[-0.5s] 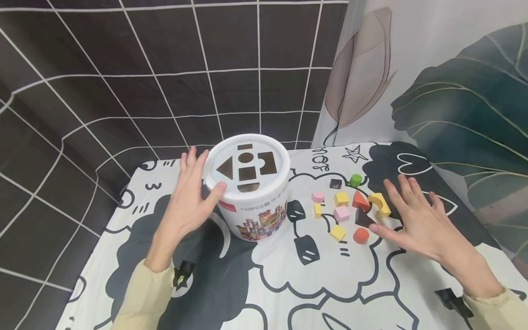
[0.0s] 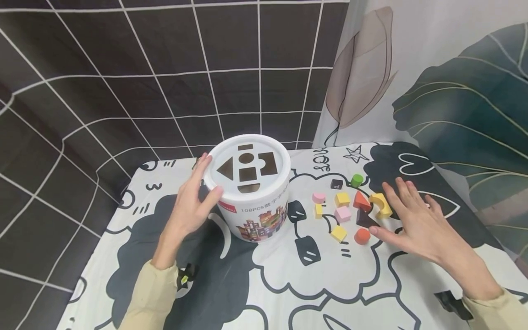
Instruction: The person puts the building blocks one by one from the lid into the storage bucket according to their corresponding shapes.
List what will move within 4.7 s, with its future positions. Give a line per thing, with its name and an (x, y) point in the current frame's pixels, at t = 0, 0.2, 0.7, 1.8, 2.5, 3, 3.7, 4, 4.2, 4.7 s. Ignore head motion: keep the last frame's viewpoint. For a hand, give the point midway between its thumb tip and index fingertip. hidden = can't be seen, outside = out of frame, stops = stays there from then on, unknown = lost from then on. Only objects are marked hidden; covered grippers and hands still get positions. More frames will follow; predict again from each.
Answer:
yellow arch block: (381, 205) (381, 205) (381, 205) (381, 205) (381, 205) (381, 205) (383, 204) (384, 201) (384, 198) (380, 192)
right hand: (384, 206) (385, 206) (387, 206) (397, 207) (392, 208) (388, 207) (391, 208) (393, 204) (392, 201) (389, 194)

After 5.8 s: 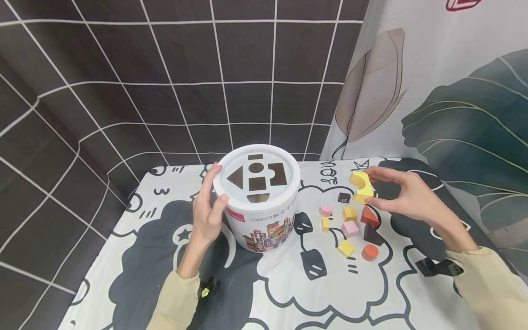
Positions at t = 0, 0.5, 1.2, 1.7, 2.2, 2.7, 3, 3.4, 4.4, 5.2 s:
yellow arch block: (363, 186) (341, 175) (305, 165) (288, 164) (280, 167) (278, 169) (278, 174) hidden hidden hidden
right hand: (372, 187) (349, 175) (312, 165) (294, 163) (288, 165) (287, 166) (287, 167) (303, 155) (376, 166) (400, 206)

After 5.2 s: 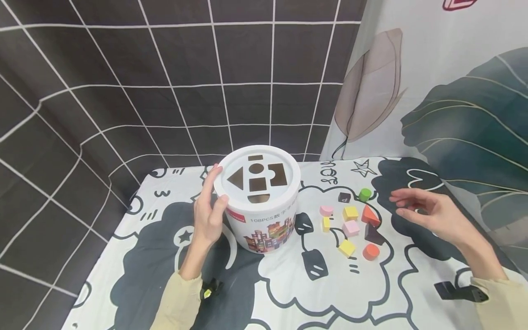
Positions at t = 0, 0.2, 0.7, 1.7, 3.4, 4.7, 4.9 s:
orange cylinder block: (370, 252) (370, 252) (370, 252) (370, 252) (371, 252) (373, 244) (370, 239)
right hand: (400, 205) (400, 209) (395, 230) (391, 248) (379, 255) (381, 246) (378, 241)

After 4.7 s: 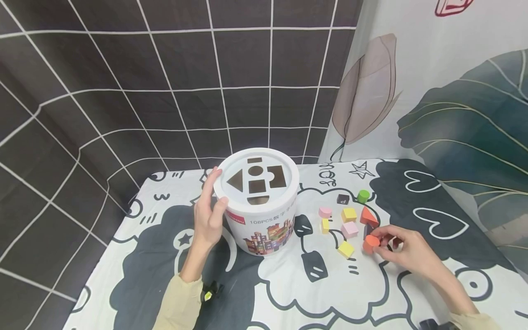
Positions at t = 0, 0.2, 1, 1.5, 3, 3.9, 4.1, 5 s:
orange cylinder block: (371, 244) (368, 239) (357, 212) (342, 197) (280, 165) (257, 164) (256, 166) hidden
right hand: (380, 246) (377, 241) (364, 212) (350, 197) (287, 164) (263, 163) (262, 165) (315, 157)

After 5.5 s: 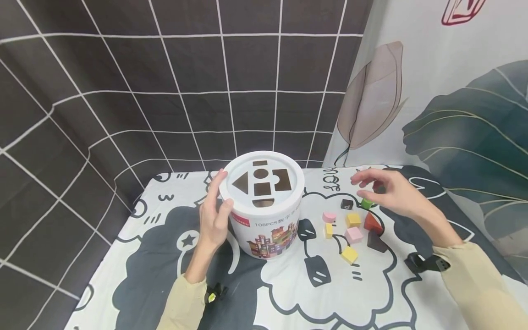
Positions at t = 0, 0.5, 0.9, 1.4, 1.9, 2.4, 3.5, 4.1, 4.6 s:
right hand: (359, 188) (384, 201) (389, 202) (388, 202) (384, 201) (380, 201) (376, 203) stops

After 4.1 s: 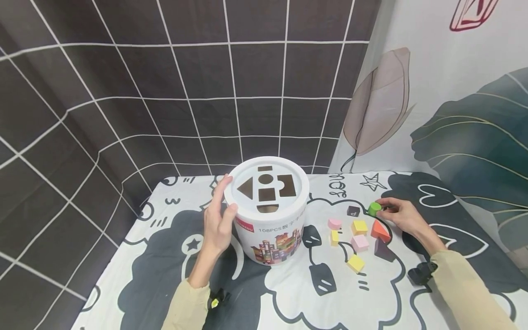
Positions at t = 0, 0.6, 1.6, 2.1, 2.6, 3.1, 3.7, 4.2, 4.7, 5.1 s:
green cylinder block: (375, 209) (376, 206) (367, 194) (359, 188) (352, 180) (338, 171) (313, 167) (289, 166) (273, 170) (266, 174)
right hand: (383, 210) (384, 206) (375, 195) (368, 189) (361, 181) (345, 172) (321, 167) (296, 166) (279, 170) (272, 174)

